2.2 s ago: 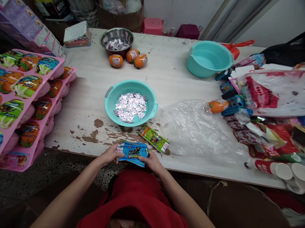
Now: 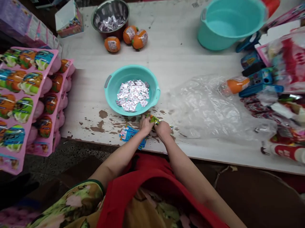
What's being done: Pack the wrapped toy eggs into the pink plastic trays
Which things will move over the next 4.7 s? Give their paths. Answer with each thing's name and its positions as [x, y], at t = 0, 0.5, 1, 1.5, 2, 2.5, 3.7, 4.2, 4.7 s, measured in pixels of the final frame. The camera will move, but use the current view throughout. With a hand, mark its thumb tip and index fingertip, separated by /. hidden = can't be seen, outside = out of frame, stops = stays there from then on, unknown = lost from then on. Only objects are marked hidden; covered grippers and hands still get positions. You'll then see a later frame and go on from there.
stack of blue wrappers: [132, 136] [132, 136] [135, 143] [136, 146] [131, 130] [131, 130] [131, 130] [130, 125] [139, 128]
stack of green wrappers: [154, 121] [152, 126] [152, 127] [154, 127] [155, 126] [168, 129] [130, 133] [130, 135] [130, 137]
left hand: [152, 124]/[150, 124] [151, 125]/[149, 120] [133, 140]/[137, 132] [132, 142]/[136, 138] [142, 130]/[144, 122] [162, 134]/[159, 130] [128, 135]/[127, 126] [129, 137]/[127, 125] [128, 136]/[129, 131]
right hand: [155, 127]/[156, 128] [156, 127]/[157, 128] [158, 126]/[157, 127] [157, 130]/[156, 126] [158, 126]/[158, 128] [167, 136]/[165, 138] [133, 136]/[137, 138] stops

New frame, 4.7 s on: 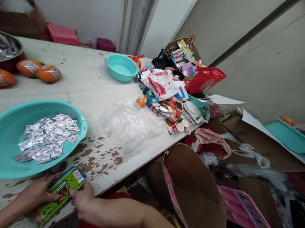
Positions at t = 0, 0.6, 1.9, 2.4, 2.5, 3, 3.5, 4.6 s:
stack of blue wrappers: [67, 174] [64, 189] hidden [126, 160] [137, 158] [192, 142] [205, 140] [212, 139]
stack of green wrappers: [58, 195] [74, 191] hidden [113, 160] [122, 160] [169, 154] [191, 153] [189, 151]
clear plastic bag: [130, 125] [130, 125] [130, 125] [130, 125] [130, 125] [130, 125] [125, 120] [121, 119]
left hand: [59, 194]/[61, 184] [57, 209]/[63, 191] unknown
right hand: [67, 189]/[76, 186] [71, 196]/[83, 180] [81, 174]/[80, 170] [137, 171]/[119, 156] [137, 172]/[127, 153] [176, 151]/[168, 146] [194, 147]/[185, 147] [190, 146]/[183, 142]

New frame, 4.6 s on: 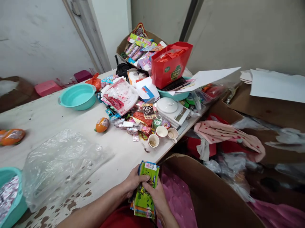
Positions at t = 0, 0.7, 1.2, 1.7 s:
stack of blue wrappers: [139, 184] [97, 178] outside outside
stack of green wrappers: [147, 189] [107, 170] outside outside
left hand: [151, 178]/[150, 168] [105, 182]/[109, 173] outside outside

